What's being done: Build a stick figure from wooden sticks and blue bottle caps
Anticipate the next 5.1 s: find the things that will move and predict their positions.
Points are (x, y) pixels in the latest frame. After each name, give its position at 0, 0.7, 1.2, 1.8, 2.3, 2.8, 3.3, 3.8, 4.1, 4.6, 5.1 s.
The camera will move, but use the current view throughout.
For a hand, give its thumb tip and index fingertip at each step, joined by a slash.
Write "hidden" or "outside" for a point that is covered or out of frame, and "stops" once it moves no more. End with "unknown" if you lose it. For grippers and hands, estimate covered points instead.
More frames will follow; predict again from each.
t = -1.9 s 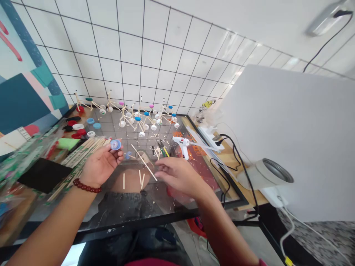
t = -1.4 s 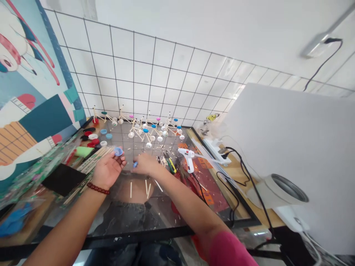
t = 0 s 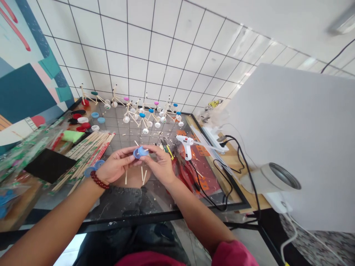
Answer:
left hand: (137, 157)/(139, 149) (141, 157)/(137, 146) (144, 161)/(140, 147) (142, 158)/(141, 148) (142, 158)/(139, 149) (142, 160)/(139, 149) (142, 163)/(138, 152) (139, 160)/(138, 153) (143, 157)/(141, 150) (138, 151)/(138, 148) (136, 151)/(138, 147)
right hand: (138, 156)/(139, 149) (144, 153)/(142, 153) (143, 154)/(141, 157) (142, 159)/(137, 148) (140, 159)/(139, 149) (144, 154)/(140, 154) (136, 163)/(136, 152) (140, 164)/(136, 155) (141, 162)/(138, 156) (139, 161)/(139, 153) (140, 160)/(140, 153)

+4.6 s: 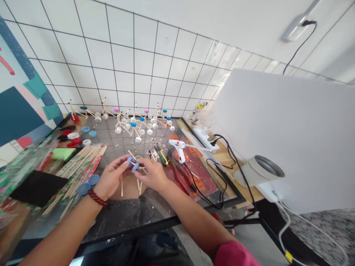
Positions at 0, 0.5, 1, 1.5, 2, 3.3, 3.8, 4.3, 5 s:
blue bottle cap: (129, 161) (129, 161) (133, 162) (134, 164) (132, 166) (128, 170) (129, 170) (130, 172) (131, 174)
blue bottle cap with short stick axle: (136, 167) (136, 165) (138, 165) (136, 164) (133, 165) (132, 171) stops
left hand: (131, 162)/(132, 158) (130, 161)/(132, 157) (134, 165)/(136, 160) (136, 166)/(136, 160) (133, 164)/(131, 160) (136, 172)/(128, 168) (137, 173)/(129, 169) (133, 174)/(124, 172) (133, 176)/(128, 170)
right hand: (135, 171)/(133, 164) (135, 170)/(134, 163) (135, 171)/(135, 167) (133, 170)/(132, 165) (129, 171)/(134, 163) (133, 167)/(134, 171) (134, 168)/(134, 172) stops

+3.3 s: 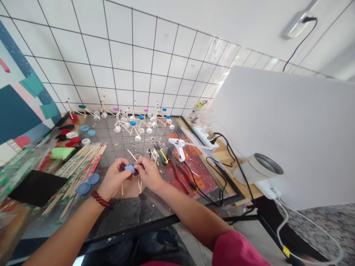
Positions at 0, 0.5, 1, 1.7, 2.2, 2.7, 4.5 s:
blue bottle cap: (128, 168) (129, 169) (130, 171) (131, 173) (130, 168) (130, 171) (115, 154)
blue bottle cap with short stick axle: (132, 169) (133, 171) (132, 172) (133, 172) (133, 169) (134, 169) (120, 152)
left hand: (136, 171)/(128, 167) (137, 172)/(128, 168) (133, 173)/(124, 171) (133, 174)/(128, 169) (137, 169)/(128, 165) (135, 172)/(129, 166) (124, 158)/(118, 149)
right hand: (133, 166)/(134, 169) (134, 167)/(134, 170) (131, 168)/(131, 171) (131, 168)/(131, 172) (135, 164)/(135, 168) (134, 164)/(135, 168) (174, 145)/(176, 147)

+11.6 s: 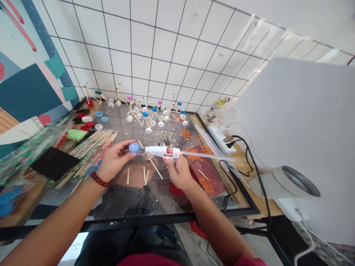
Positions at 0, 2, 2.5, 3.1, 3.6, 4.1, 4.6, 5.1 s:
white hot glue gun: (164, 152) hidden hidden (167, 148) (167, 149) (173, 146) (171, 143) (165, 145)
blue bottle cap: (133, 148) (123, 138) (130, 141) (131, 139) (130, 139) (135, 143) (147, 160) (149, 163)
blue bottle cap with short stick axle: (136, 149) (128, 142) (131, 144) (132, 144) (130, 144) (134, 148) (152, 159) (154, 162)
left hand: (139, 153)/(136, 142) (128, 144)/(123, 139) (128, 147)/(128, 140) (128, 148)/(125, 142) (131, 150)/(128, 141) (137, 151)/(134, 146) (153, 169)/(148, 156) (153, 171)/(150, 159)

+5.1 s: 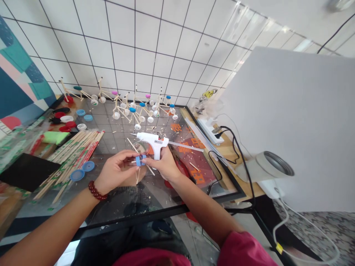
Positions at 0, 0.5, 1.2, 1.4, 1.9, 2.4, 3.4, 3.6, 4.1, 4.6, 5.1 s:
white hot glue gun: (154, 141) (152, 142) (158, 144) (154, 148) (154, 150) (155, 149) (155, 147) stops
blue bottle cap: (138, 161) (136, 162) (127, 151) (125, 149) stops
blue bottle cap with short stick axle: (143, 160) (141, 161) (132, 154) (129, 153) stops
left hand: (143, 169)/(140, 157) (141, 169)/(137, 157) (128, 154)/(128, 146) (124, 152)/(124, 145) (124, 152)/(122, 148) (124, 153)/(124, 148) (124, 152)/(125, 147) (124, 153)/(123, 146) stops
right hand: (138, 160)/(148, 151) (138, 162)/(146, 150) (160, 150)/(155, 151) (157, 155)/(154, 154) (156, 156)/(154, 154) (157, 156)/(154, 152) (157, 154)/(155, 150) (158, 153)/(155, 150) (159, 153)/(156, 147) stops

